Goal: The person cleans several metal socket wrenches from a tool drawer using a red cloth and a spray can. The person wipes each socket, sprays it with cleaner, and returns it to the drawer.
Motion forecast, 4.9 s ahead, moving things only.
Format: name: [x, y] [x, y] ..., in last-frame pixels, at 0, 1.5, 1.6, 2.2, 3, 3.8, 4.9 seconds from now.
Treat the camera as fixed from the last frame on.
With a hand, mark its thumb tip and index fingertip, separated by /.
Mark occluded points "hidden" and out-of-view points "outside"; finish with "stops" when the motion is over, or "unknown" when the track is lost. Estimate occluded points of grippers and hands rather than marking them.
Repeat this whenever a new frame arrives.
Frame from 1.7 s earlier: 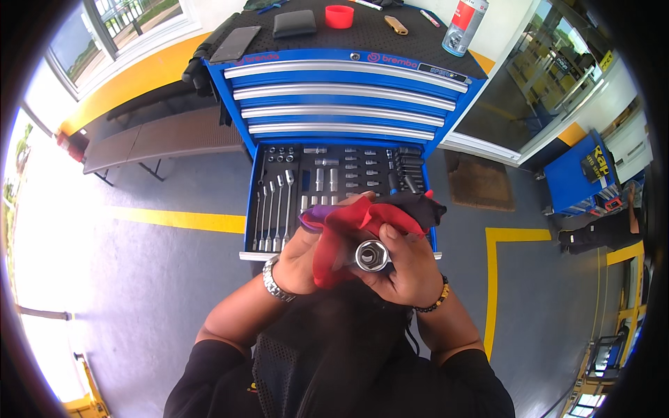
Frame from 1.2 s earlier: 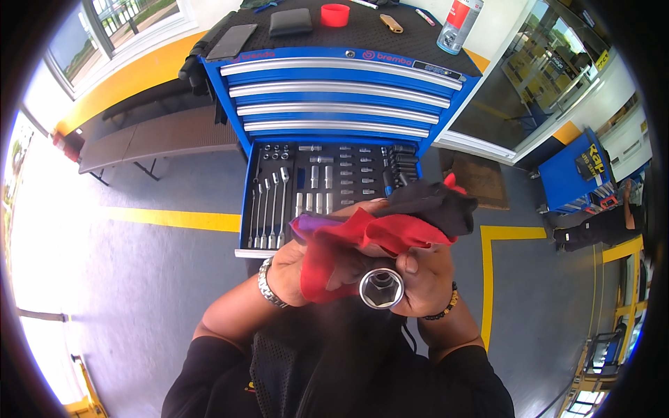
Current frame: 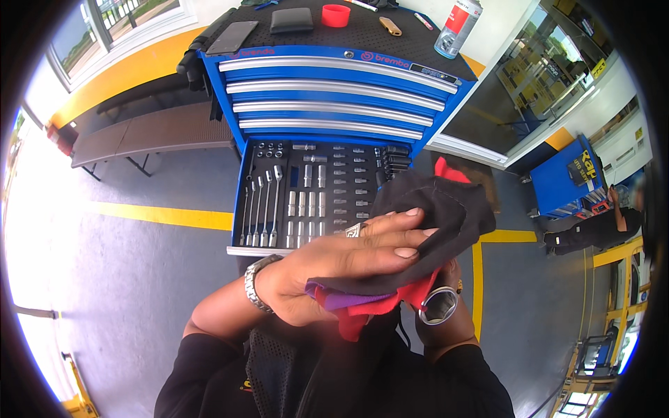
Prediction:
red and black cloth: [413, 242] [320, 239] [319, 237] [322, 254] [279, 210] [296, 213] [296, 213]
chrome deep socket: [438, 304] hidden hidden [337, 227] [321, 240] [322, 234] [322, 234]
left hand: [377, 315]/[416, 261] [334, 231]/[328, 228] [332, 230]/[327, 228] [326, 228]/[323, 230] [297, 231]/[293, 206] [290, 177]/[288, 164] [310, 172]/[301, 163]
right hand: [420, 261]/[375, 237] [329, 247]/[332, 217] [326, 247]/[330, 217] [335, 230]/[339, 221] [324, 229]/[326, 229] [331, 223]/[326, 221] [337, 217]/[330, 219]

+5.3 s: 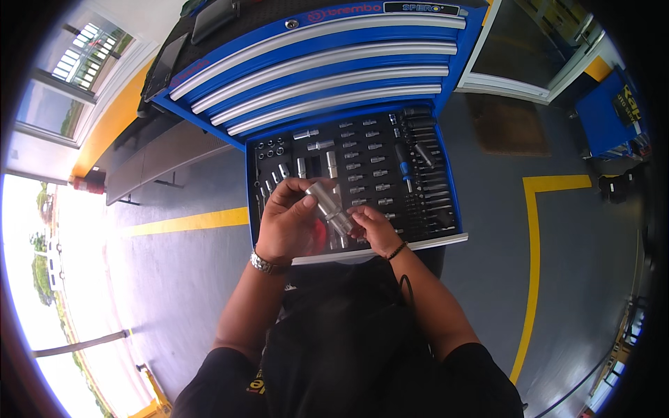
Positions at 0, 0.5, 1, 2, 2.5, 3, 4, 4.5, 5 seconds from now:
chrome deep socket: [329, 208] [293, 277] [320, 286] [298, 289] [333, 218] [319, 216] outside outside outside
left hand: [307, 198]/[309, 185] [275, 253]/[272, 215] [318, 293]/[306, 266] [305, 291]/[289, 251] [329, 217]/[322, 205] [341, 232]/[317, 201] [251, 405]/[304, 377] outside/[256, 386] outside/[248, 402]
right hand: [355, 212]/[348, 213] [349, 221]/[344, 219] [362, 276]/[337, 252] [349, 288]/[349, 257] [378, 206]/[361, 221] [364, 228]/[365, 230] [362, 234]/[366, 227] [361, 234]/[367, 230] [361, 233]/[363, 225]

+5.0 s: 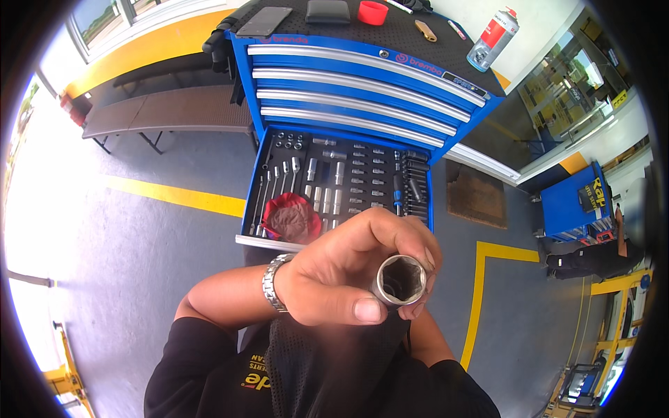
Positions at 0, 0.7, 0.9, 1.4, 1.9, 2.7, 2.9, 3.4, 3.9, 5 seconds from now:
chrome deep socket: [399, 281] [416, 253] [427, 241] [321, 188] [323, 183] [320, 176] [322, 178] [324, 175] stops
large chrome deep socket: [340, 173] [340, 173] [340, 173] [340, 173] [340, 173] [340, 173] [340, 173] [342, 168] [378, 184] [415, 230]
left hand: [370, 315]/[423, 255] [369, 255]/[435, 216] [385, 241]/[439, 201] [313, 177]/[318, 175] [321, 169]/[324, 168] [324, 168]/[321, 164] [324, 171]/[323, 164] [342, 177]/[338, 164] [368, 220]/[371, 176] [378, 249]/[396, 193]

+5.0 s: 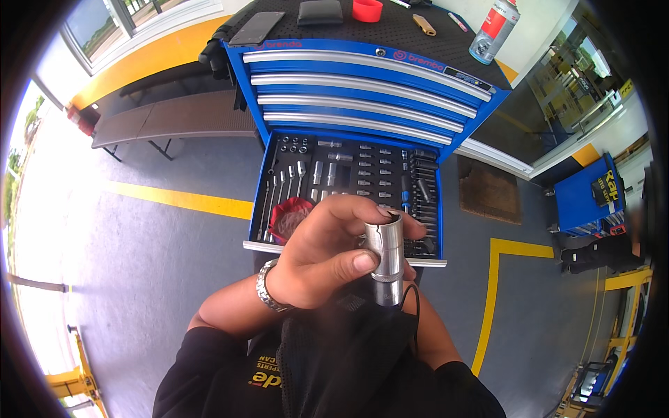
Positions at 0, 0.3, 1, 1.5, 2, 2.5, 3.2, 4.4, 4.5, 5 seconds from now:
large chrome deep socket: [387, 258] [394, 263] [396, 270] [382, 272] [336, 217] [350, 232] [342, 233] [337, 236] [341, 236] [342, 236]
left hand: [366, 266]/[385, 207] [381, 279]/[382, 239] [391, 269]/[393, 251] [393, 299]/[401, 230] [337, 215]/[339, 208] [340, 233]/[345, 227] [330, 235]/[336, 223] [334, 241]/[337, 228] stops
right hand: [359, 243]/[361, 235] [359, 245]/[360, 238] [359, 241]/[361, 238] [359, 239]/[358, 238] [346, 238]/[349, 236] [345, 237]/[348, 231] [340, 244]/[342, 233] [338, 250]/[338, 233] [340, 250]/[340, 233] [338, 254]/[339, 234]

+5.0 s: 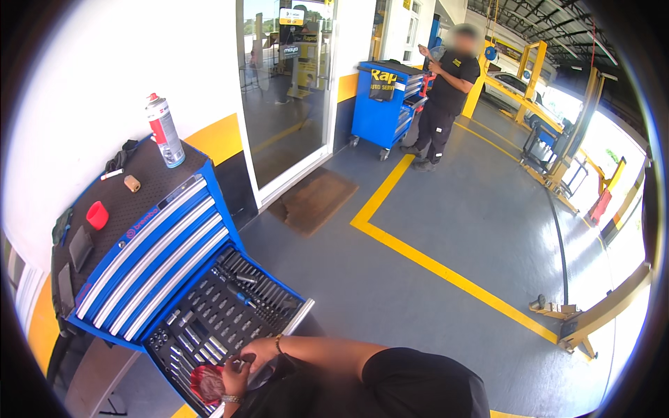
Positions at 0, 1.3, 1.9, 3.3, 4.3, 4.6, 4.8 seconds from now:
right hand: [254, 373]/[242, 360] [244, 367]/[248, 359] [240, 350]/[249, 352] [245, 362]/[254, 357] [237, 357]/[247, 355] stops

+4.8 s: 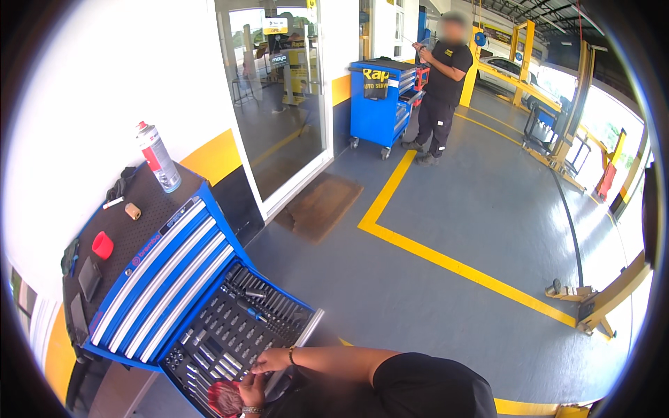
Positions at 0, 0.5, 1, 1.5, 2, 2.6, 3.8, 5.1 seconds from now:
large chrome deep socket: [255, 372] [257, 371] [254, 374] [254, 373] [255, 372] [258, 369] [267, 369] [216, 345]
left hand: [259, 374]/[257, 369] [262, 369]/[256, 364] [260, 373]/[258, 371] [259, 373]/[258, 371] [262, 370]/[258, 364] [264, 374]/[259, 369] [275, 370]/[266, 365] [226, 350]/[217, 354]
right hand: [253, 372]/[264, 370] [254, 371]/[266, 368] [253, 372]/[266, 371] [254, 372]/[267, 371] [256, 367]/[270, 368] [256, 370]/[267, 368] [263, 367]/[275, 365] [263, 360]/[275, 363]

